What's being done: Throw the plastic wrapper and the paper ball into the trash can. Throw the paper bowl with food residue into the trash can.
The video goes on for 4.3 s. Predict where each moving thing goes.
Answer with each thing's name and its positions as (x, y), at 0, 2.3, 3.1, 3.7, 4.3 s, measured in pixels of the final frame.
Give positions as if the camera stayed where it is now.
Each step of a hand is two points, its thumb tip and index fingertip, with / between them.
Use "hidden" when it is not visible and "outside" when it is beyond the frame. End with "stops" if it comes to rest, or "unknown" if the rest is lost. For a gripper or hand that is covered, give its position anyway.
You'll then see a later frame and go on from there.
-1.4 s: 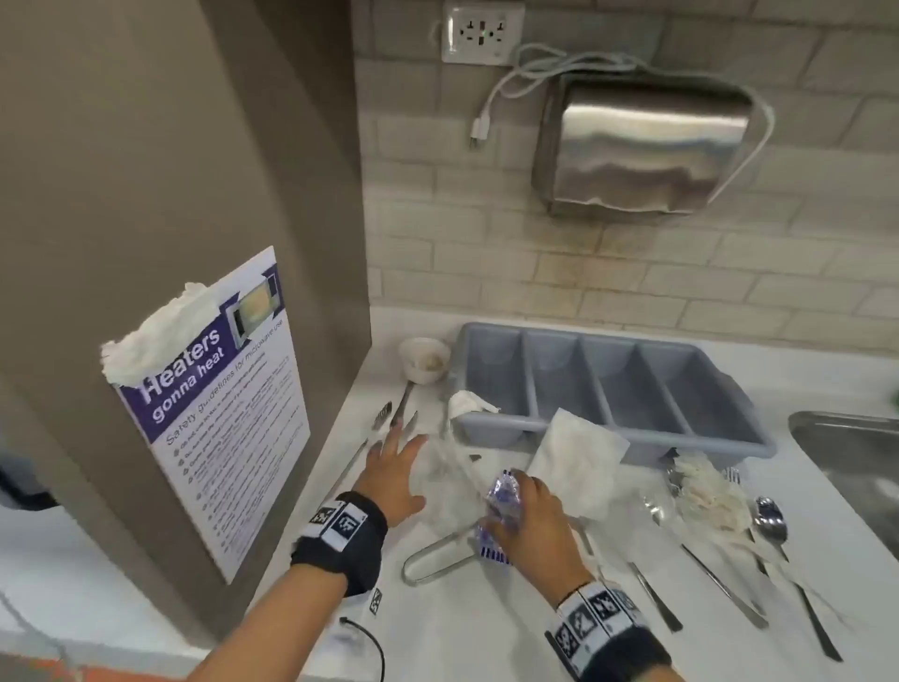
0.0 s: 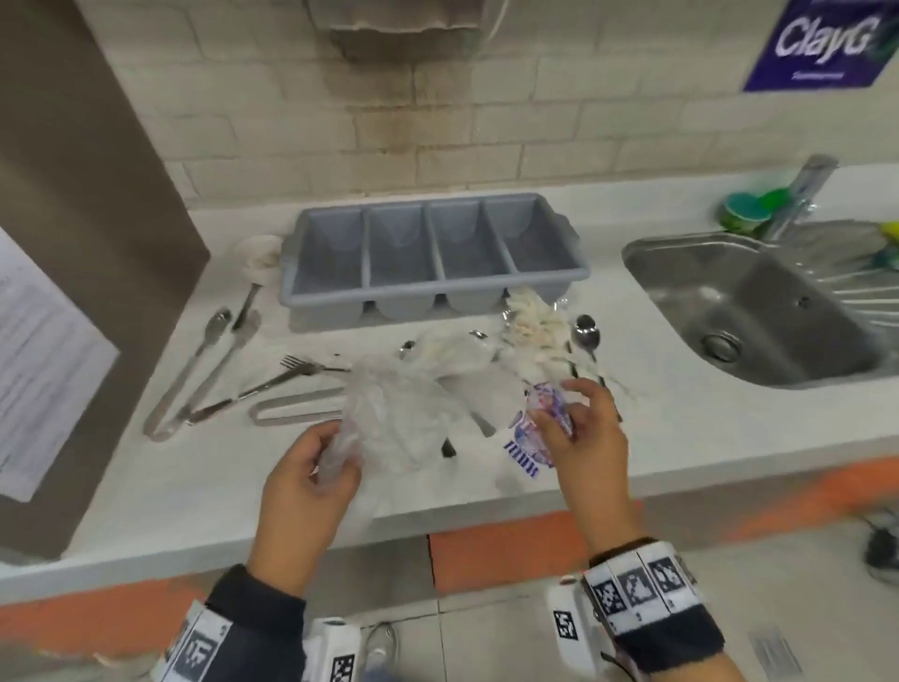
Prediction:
paper bowl with food residue: (258, 256) (258, 256) (239, 249) (258, 209) (533, 397)
thin white napkin strip: hidden (413, 412) (269, 354) (300, 368) (366, 392)

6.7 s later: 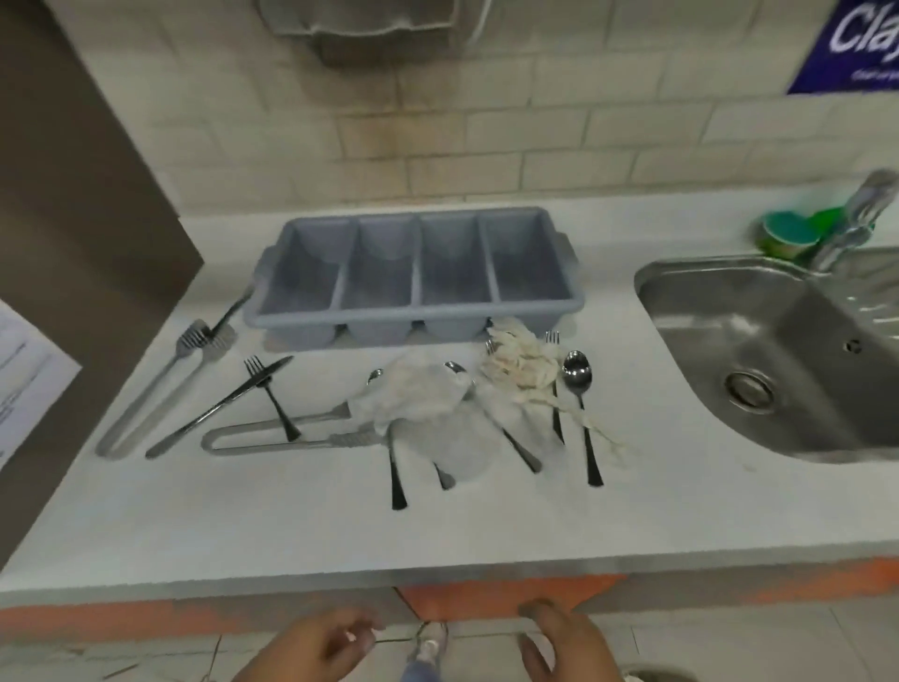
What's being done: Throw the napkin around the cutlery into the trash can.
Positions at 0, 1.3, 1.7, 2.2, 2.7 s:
flat white napkin: (413, 392) (376, 351) (560, 421) (543, 387) (828, 679)
crumpled cream napkin: (520, 361) (529, 336) (700, 418) (762, 546) outside

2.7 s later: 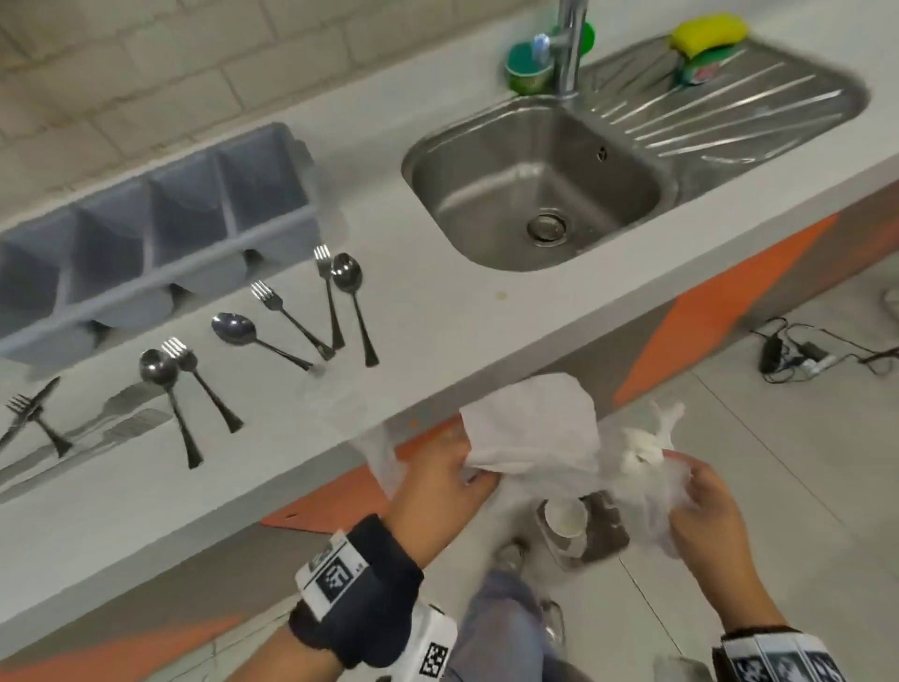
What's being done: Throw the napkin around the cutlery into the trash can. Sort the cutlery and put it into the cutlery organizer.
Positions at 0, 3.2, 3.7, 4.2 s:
metal spoon: (257, 340) hidden hidden (213, 225)
metal spoon: (171, 398) hidden hidden (173, 211)

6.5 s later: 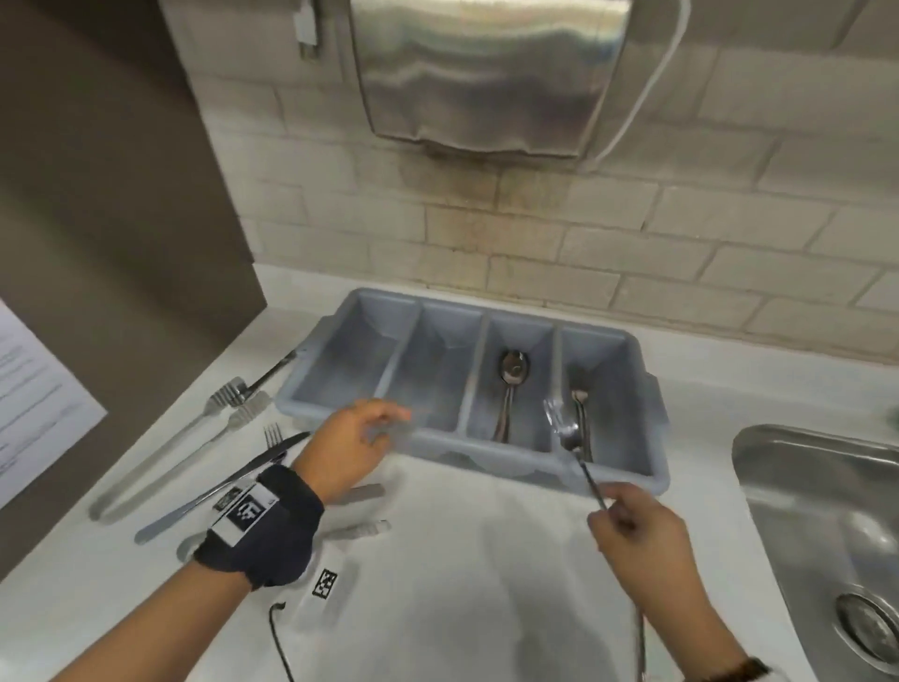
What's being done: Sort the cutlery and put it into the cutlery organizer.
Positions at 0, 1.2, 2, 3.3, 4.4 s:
metal spoon: hidden (640, 596) (539, 405) (500, 387) (500, 387)
metal fork: (582, 461) (567, 401) stops
metal fork: (275, 447) (275, 447) (275, 447) (254, 495) (554, 407)
metal tongs: (302, 523) (403, 404) (431, 369) stops
metal table knife: (222, 485) hidden hidden (241, 488) (355, 330)
left hand: (389, 438)/(419, 417) (426, 413)/(423, 381) (421, 384)/(424, 369) (170, 512)/(184, 501) (330, 377)/(337, 356)
right hand: (595, 523)/(586, 510) (623, 655)/(641, 656) (552, 454)/(547, 427) (304, 510)/(307, 504) (571, 448)/(557, 428)

